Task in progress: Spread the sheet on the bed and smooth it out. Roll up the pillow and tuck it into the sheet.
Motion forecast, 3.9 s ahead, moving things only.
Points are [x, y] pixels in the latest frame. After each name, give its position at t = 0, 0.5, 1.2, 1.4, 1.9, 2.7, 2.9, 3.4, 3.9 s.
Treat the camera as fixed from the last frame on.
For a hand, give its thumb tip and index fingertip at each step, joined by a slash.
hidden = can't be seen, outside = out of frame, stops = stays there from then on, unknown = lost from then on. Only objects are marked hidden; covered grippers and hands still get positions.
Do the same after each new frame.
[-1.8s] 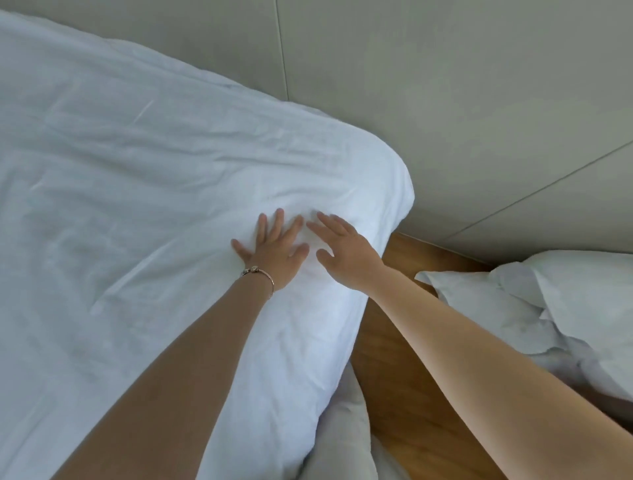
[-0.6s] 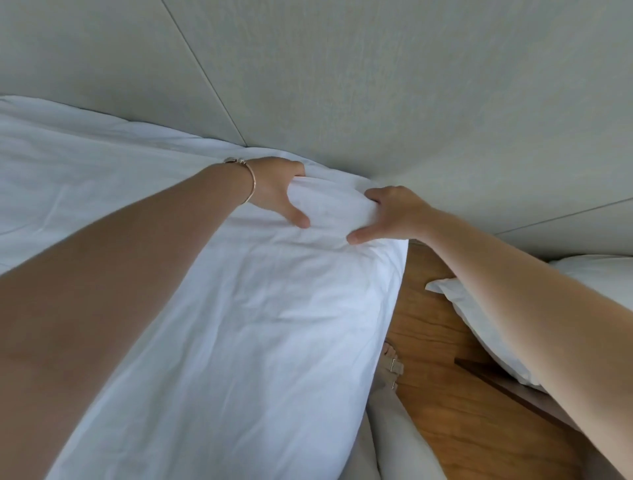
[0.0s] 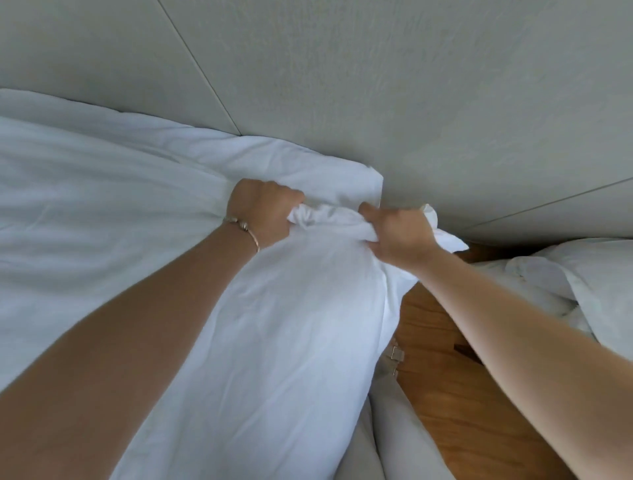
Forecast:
white bed sheet (duvet cover): [267, 307] [258, 329] [262, 357] [254, 350] [252, 352] [220, 391] [225, 379] [205, 428] outside
left hand: [286, 221]/[291, 210] [278, 262]/[280, 262] [283, 277]/[269, 273] [291, 263]/[270, 246] [276, 267]/[278, 233] [266, 319]/[251, 288] [265, 325]/[265, 276] [253, 352]/[233, 326] [193, 396]/[206, 359]
right hand: [367, 240]/[364, 214] [356, 289]/[348, 258] [314, 269]/[335, 235] [316, 266]/[334, 234] [329, 275]/[330, 246] [317, 321]/[341, 312] [318, 329]/[331, 289] [302, 354]/[315, 324] [299, 434]/[312, 438]

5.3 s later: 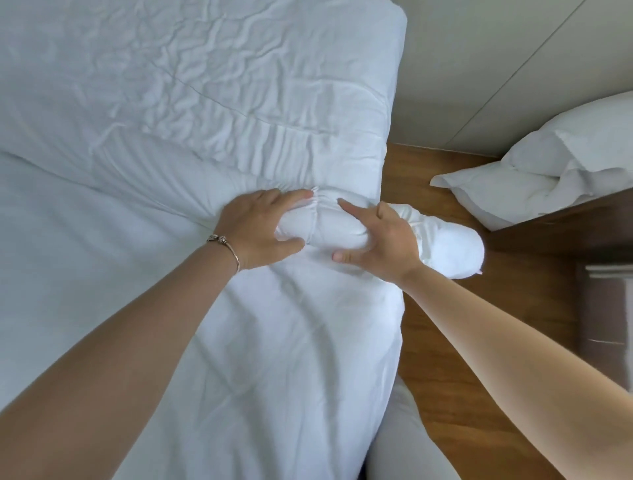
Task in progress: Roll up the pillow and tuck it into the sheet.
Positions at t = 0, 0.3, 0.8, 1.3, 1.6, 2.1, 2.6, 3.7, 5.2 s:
white bed sheet (duvet cover): [257, 292] [260, 303] [266, 260] [244, 310] [229, 366] [235, 355] [243, 332] [211, 461] outside
left hand: [302, 237]/[309, 193] [297, 209]/[294, 192] [310, 224]/[300, 191] [302, 272]/[293, 222] [296, 324]/[279, 273] [289, 305]/[283, 263] [291, 318]/[281, 263] [265, 396]/[259, 341] outside
right hand: [331, 251]/[341, 202] [338, 221]/[340, 210] [332, 226]/[342, 207] [316, 275]/[329, 230] [306, 334]/[326, 280] [317, 315]/[329, 262] [319, 314]/[330, 258] [288, 387]/[318, 362] outside

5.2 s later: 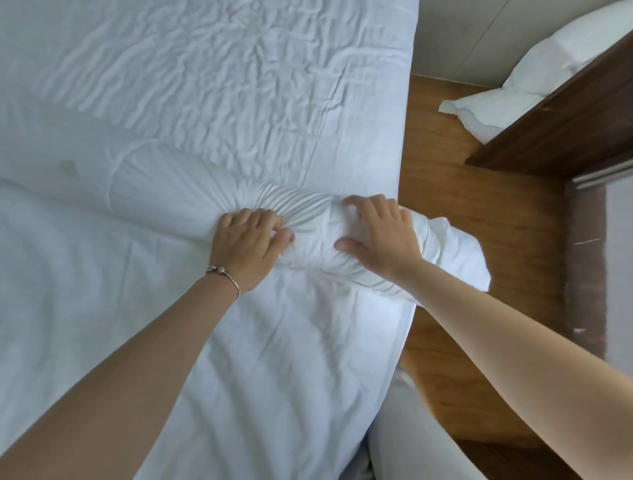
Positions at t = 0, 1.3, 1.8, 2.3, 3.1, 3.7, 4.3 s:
white bed sheet (duvet cover): [272, 287] [252, 329] [255, 375] [239, 330] [227, 442] outside [227, 451]
left hand: [287, 232]/[272, 235] [297, 300]/[277, 263] [288, 347]/[265, 304] [295, 307]/[288, 249] [267, 413]/[239, 369] [247, 438]/[221, 434] [288, 423]/[279, 343]
right hand: [333, 240]/[350, 199] [315, 307]/[340, 254] [299, 340]/[317, 263] [308, 325]/[322, 262] [282, 420]/[323, 357] [289, 448]/[316, 367] [306, 432]/[313, 366]

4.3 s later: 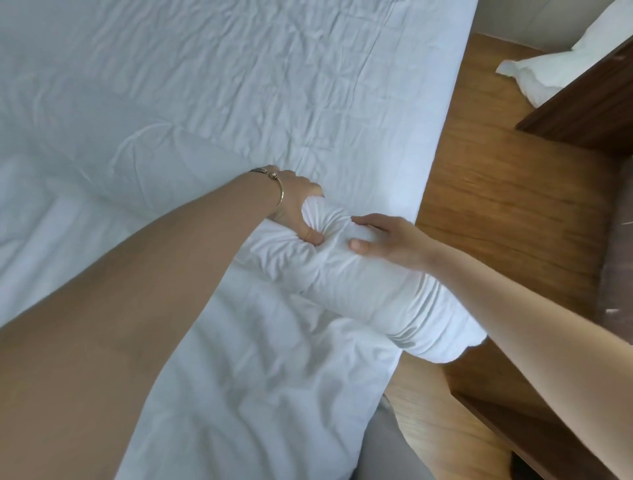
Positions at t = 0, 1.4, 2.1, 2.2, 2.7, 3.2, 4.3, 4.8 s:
white bed sheet (duvet cover): [267, 267] [207, 399] [184, 413] [183, 443] outside [162, 453] outside outside
left hand: [326, 244]/[322, 197] [259, 379]/[256, 326] [233, 396]/[232, 330] [224, 412]/[217, 363] [203, 440]/[197, 402] [224, 456]/[243, 357] outside outside
right hand: [343, 248]/[351, 220] [295, 367]/[328, 294] [261, 407]/[311, 337] [247, 435]/[301, 369] [236, 475]/[276, 384] [238, 476]/[275, 381] outside outside

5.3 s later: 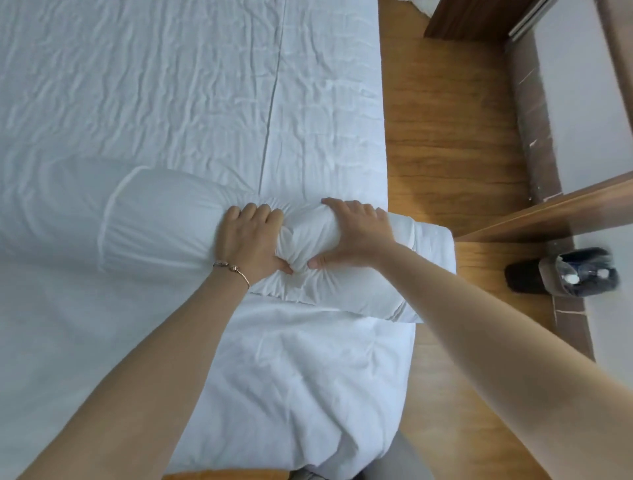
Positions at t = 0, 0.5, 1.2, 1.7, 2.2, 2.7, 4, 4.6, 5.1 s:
white bed sheet (duvet cover): [193, 247] [152, 259] [145, 343] [147, 381] [167, 373] [193, 387] [148, 462] [132, 461] [125, 433]
left hand: [290, 276]/[270, 231] [301, 294]/[293, 217] [280, 332]/[278, 294] [293, 311]/[258, 296] [265, 336]/[227, 322] [314, 372]/[272, 374] [300, 475]/[325, 434] [287, 470]/[275, 463] [235, 476]/[231, 470]
right hand: [307, 266]/[325, 200] [304, 301]/[334, 241] [316, 371]/[320, 286] [357, 395]/[308, 317] [346, 336]/[256, 316] [325, 325]/[245, 365] [292, 450]/outside [278, 462]/[248, 461] [250, 460]/[231, 454]

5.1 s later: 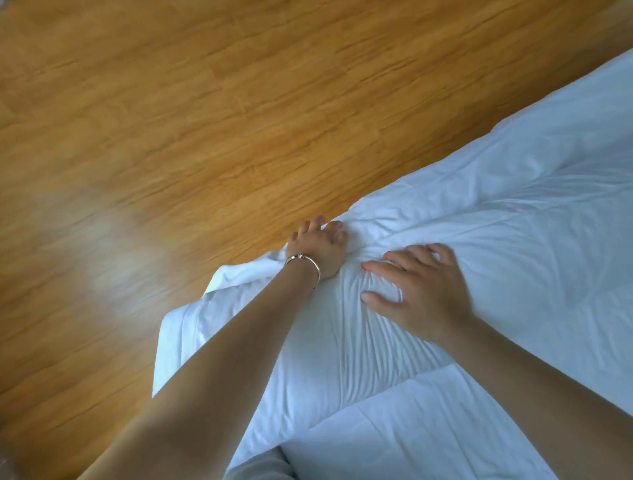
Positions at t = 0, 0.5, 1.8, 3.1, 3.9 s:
white bed sheet (duvet cover): [475, 257] [460, 240] [498, 256] [518, 300] [474, 293]
left hand: [341, 233]/[339, 224] [320, 224]/[307, 235] [362, 255]/[328, 252] [375, 364]/[343, 330] [204, 439]/[209, 352]
right hand: [364, 288]/[370, 267] [367, 277]/[369, 258] [374, 273]/[376, 261] [358, 392]/[370, 338] [365, 374]/[370, 341]

